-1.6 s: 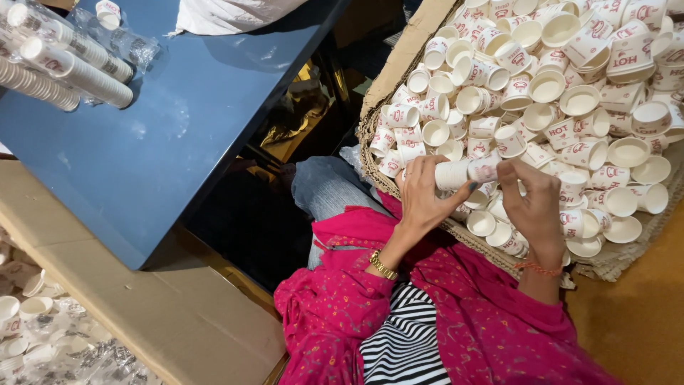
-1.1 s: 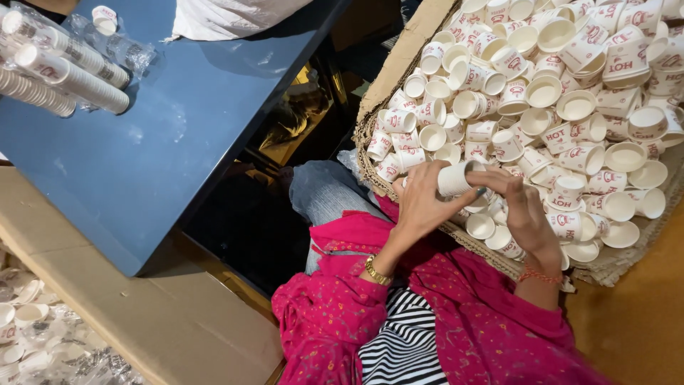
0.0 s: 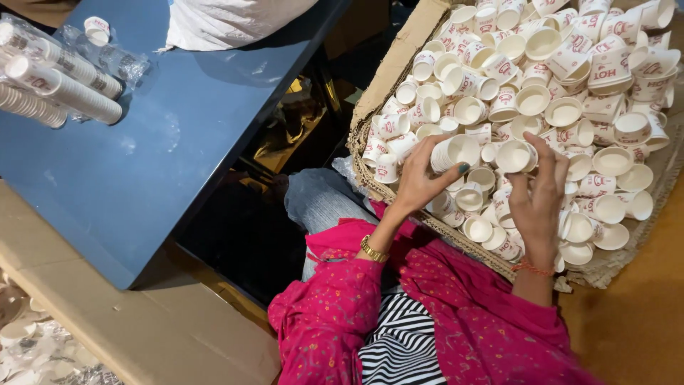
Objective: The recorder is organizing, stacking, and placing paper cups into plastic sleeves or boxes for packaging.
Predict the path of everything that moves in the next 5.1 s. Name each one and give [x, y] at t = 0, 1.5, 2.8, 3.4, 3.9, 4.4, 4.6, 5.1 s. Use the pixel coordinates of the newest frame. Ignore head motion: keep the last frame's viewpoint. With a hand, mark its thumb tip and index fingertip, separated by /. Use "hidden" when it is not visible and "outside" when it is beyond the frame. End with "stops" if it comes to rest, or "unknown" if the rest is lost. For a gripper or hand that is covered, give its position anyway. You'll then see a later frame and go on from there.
long stack of nested paper cups: [451, 155] [449, 178] [435, 161] [453, 180] [426, 176] [437, 169] [443, 166] [449, 176]
white paper cup with red print: [515, 156] [493, 170] hidden hidden hidden hidden hidden hidden
white paper cup with red print: hidden hidden hidden [508, 174] [455, 173] [462, 171] [475, 172] [463, 177]
left hand: [464, 168]/[454, 136] [463, 197]/[456, 164] [436, 171]/[436, 149] [467, 200]/[453, 163] [443, 186]/[435, 159] [447, 179]/[436, 154] [456, 178]/[437, 151] [462, 181]/[448, 162]
right hand: [517, 171]/[529, 141] [474, 182]/[492, 162] [483, 178]/[491, 150] [496, 175]/[518, 161] [454, 189]/[462, 184] [458, 187]/[466, 171] [467, 186]/[479, 176] [465, 185]/[464, 186]

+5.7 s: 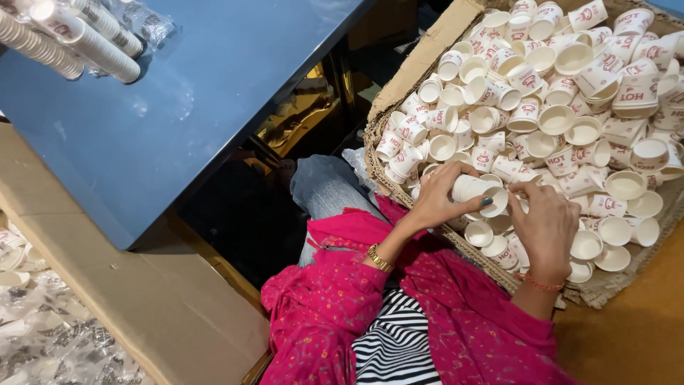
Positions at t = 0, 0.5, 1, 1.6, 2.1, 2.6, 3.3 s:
long stack of nested paper cups: [472, 191] [472, 193] [470, 191] [468, 191] [468, 187] [470, 181] [484, 164]
white paper cup with red print: [513, 171] [513, 171] [528, 175] [514, 174] [519, 189] [513, 184] hidden
left hand: [485, 204]/[474, 175] [484, 207]/[474, 178] [481, 202]/[470, 177] [479, 195]/[469, 177] [485, 197]/[470, 176] [496, 191]/[466, 173] [473, 157]/[477, 154]
right hand: [508, 195]/[516, 189] [499, 215]/[511, 195] [532, 176]/[556, 158] [505, 188]/[526, 157] [519, 200]/[530, 163] [539, 202]/[523, 164] [524, 191]/[553, 160]

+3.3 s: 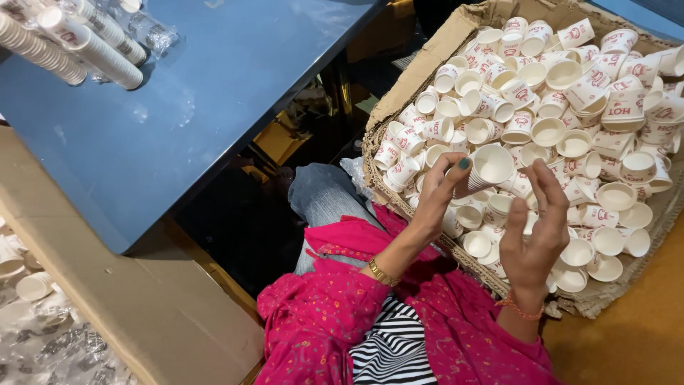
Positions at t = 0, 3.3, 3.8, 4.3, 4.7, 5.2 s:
long stack of nested paper cups: [476, 173] hidden hidden [491, 193] [517, 178] [655, 252]
bunch of clear plastic sleeves: hidden outside outside outside [56, 370] [596, 168]
left hand: [465, 166]/[469, 164] outside outside/[82, 356] outside [155, 372]/outside [538, 171]/[579, 161]

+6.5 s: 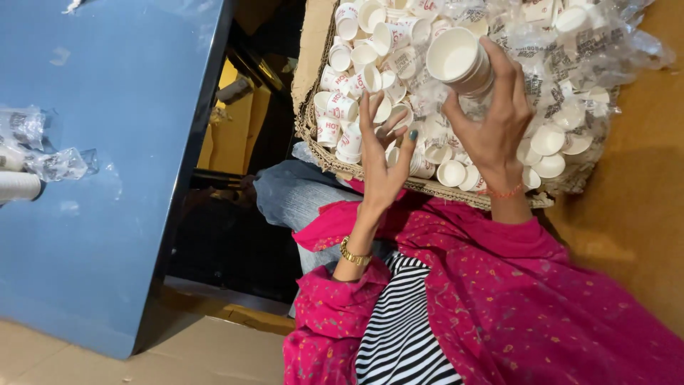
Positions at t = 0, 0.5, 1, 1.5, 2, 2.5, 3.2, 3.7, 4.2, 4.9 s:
long stack of nested paper cups: [465, 62] [380, 124] [372, 129] [350, 134] [351, 140] [340, 146] [339, 145] [363, 127] [351, 129] [352, 134]
bunch of clear plastic sleeves: [566, 62] [566, 62] [528, 83] [515, 72] [536, 33] [557, 39] [564, 12] [594, 53] stops
left hand: [412, 136]/[366, 92] [404, 140]/[336, 111] [381, 138]/[313, 122] [360, 141]/[295, 134] [360, 146]/[299, 138] [349, 149]/[291, 148] [349, 148]/[292, 148] [361, 134]/[315, 125] [352, 134]/[313, 129] [353, 139]/[313, 136]
right hand: [453, 92]/[486, 51] [412, 140]/[395, 99] [448, 173]/[465, 143] [441, 167]/[460, 124] [593, 32]/[641, 4] [417, 106]/[420, 82] [592, 1]/outside [405, 147]/[408, 112] [428, 120]/[436, 106] [433, 109]/[437, 99]

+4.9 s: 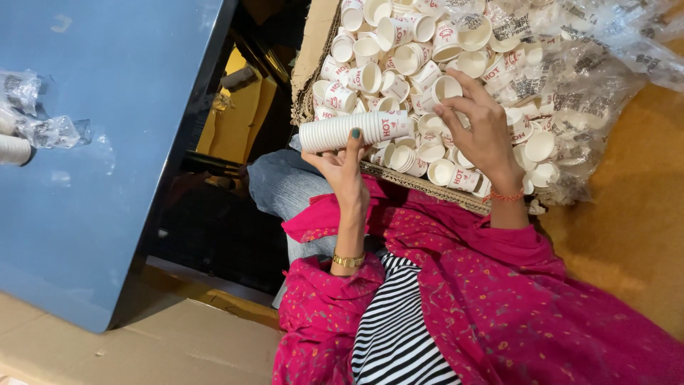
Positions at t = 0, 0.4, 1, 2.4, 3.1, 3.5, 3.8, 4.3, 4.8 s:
long stack of nested paper cups: [354, 130] [353, 131] [375, 132] [383, 120] [380, 126] stops
white paper cup with red print: [440, 93] [439, 98] [418, 129] hidden hidden hidden hidden hidden hidden
left hand: [354, 134]/[316, 130] [353, 135]/[315, 132] [384, 138]/[329, 129] [390, 130]/[341, 112] [392, 131]/[324, 115] [386, 129]/[321, 119] stops
right hand: [436, 110]/[441, 101] [429, 115]/[446, 109] [409, 147]/[403, 97] [412, 143]/[420, 106] [443, 135]/[443, 125] [447, 128]/[454, 98] [448, 129]/[457, 86] [453, 116]/[461, 99] [450, 124]/[459, 103]

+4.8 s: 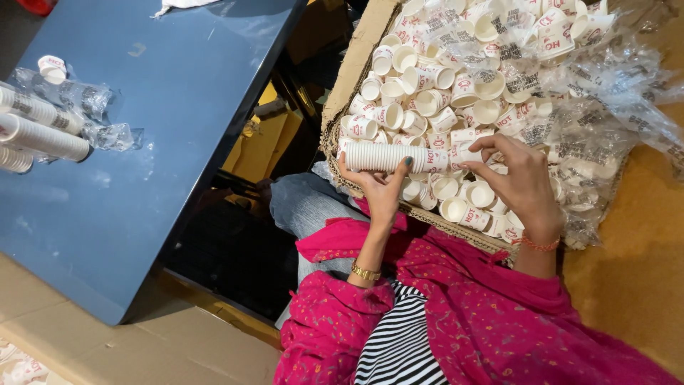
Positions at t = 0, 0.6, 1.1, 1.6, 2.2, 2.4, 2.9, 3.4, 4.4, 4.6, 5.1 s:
long stack of nested paper cups: [395, 158] [388, 157] [391, 158] [402, 162] [403, 162] [402, 163] [283, 147] [148, 150] [115, 180] stops
white paper cup with red print: hidden hidden hidden hidden hidden hidden hidden hidden [419, 158] [401, 164] [157, 150]
left hand: [406, 162]/[346, 149] [395, 159]/[349, 153] [397, 161]/[346, 150] [415, 169]/[351, 143] [408, 170]/[355, 141] [400, 167]/[356, 145] [281, 153]/[289, 138] [162, 157]/[179, 135] [243, 157]/[260, 141] [383, 191]/[373, 145] [184, 148]/[145, 144]
right hand: [466, 163]/[476, 146] [455, 167]/[461, 136] [435, 184]/[440, 139] [437, 191]/[445, 134] [417, 188]/[429, 137] [408, 189]/[436, 136] [400, 186]/[426, 134] [414, 176]/[434, 134] [432, 173]/[439, 170] [417, 172]/[425, 175] [457, 165]/[447, 149]

